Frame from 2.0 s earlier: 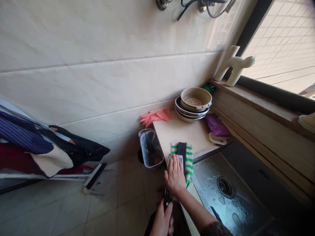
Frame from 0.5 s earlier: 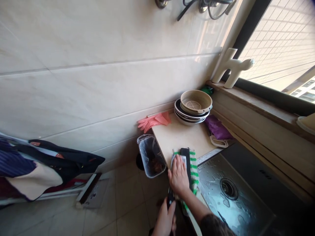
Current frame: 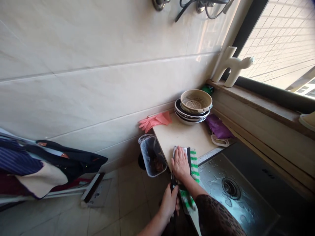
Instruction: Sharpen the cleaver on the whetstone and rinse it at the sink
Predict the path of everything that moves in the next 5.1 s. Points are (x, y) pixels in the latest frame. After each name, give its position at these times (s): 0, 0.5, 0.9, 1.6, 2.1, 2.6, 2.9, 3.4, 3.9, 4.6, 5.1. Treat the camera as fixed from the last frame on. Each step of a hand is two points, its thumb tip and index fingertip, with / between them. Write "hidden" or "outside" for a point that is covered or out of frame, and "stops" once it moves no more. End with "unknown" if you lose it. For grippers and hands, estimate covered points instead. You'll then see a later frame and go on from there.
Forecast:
steel cleaver with black handle: (178, 167) (178, 184) (179, 181) (178, 184) (179, 165) (177, 181) (177, 172) (176, 182) (179, 166) (180, 164) (180, 182)

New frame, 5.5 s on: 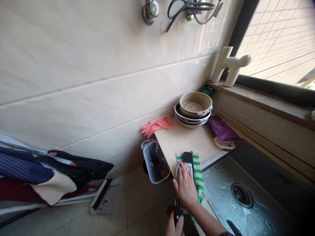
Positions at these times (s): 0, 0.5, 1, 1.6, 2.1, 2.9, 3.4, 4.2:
steel cleaver with black handle: (183, 187) (182, 167) (182, 181) (181, 168) (182, 185) (184, 187) (183, 168) (182, 170)
left hand: (185, 201)/(181, 200) (183, 192)/(182, 194) (184, 199)/(180, 199) (182, 194)/(182, 196) (184, 202)/(179, 201) (185, 201)/(182, 200) (183, 194)/(182, 195) (184, 192)/(182, 194)

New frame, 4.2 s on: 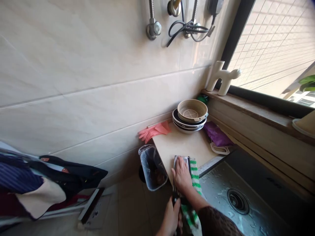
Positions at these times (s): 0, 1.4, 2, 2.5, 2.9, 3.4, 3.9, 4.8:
steel cleaver with black handle: (180, 178) (180, 178) (179, 191) (180, 179) (179, 179) (179, 196) (179, 187) (179, 183)
left hand: (182, 202)/(179, 204) (181, 205)/(179, 206) (180, 212)/(176, 212) (180, 205)/(179, 207) (180, 207)/(179, 208) (180, 217)/(175, 215) (181, 208)/(179, 210) (180, 207)/(178, 209)

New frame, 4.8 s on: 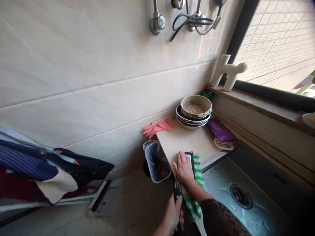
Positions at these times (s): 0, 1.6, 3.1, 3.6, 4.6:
steel cleaver with black handle: (182, 176) (200, 176) (199, 180) (200, 192) (200, 189)
left hand: (183, 197)/(181, 200) (208, 228)/(202, 200) (210, 181)/(201, 162) (210, 184)/(201, 164) (211, 185)/(202, 165)
right hand: (174, 166)/(178, 157) (200, 192)/(196, 194) (201, 198)/(200, 199) (200, 200)/(199, 198) (200, 203)/(201, 203)

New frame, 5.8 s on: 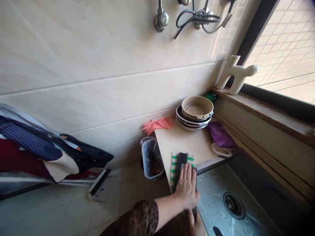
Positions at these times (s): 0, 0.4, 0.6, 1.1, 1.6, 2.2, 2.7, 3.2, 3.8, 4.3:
steel cleaver with black handle: (190, 189) (189, 185) (189, 183) (188, 192) (188, 172) (188, 191) (189, 173) (189, 184) (188, 178) (190, 183)
left hand: (200, 188)/(195, 165) (200, 187)/(194, 165) (199, 186)/(194, 164) (198, 189)/(193, 167) (198, 180)/(193, 161) (199, 187)/(196, 165) (198, 183)/(194, 162) (198, 183)/(195, 163) (200, 178)/(195, 160) (200, 179)/(196, 161)
right hand: (188, 201)/(187, 201) (189, 198)/(187, 195) (189, 199)/(187, 198) (187, 203)/(186, 202) (189, 192)/(185, 194) (188, 200)/(187, 199) (190, 195)/(187, 196) (188, 198)/(188, 195) (187, 197)/(188, 201) unknown

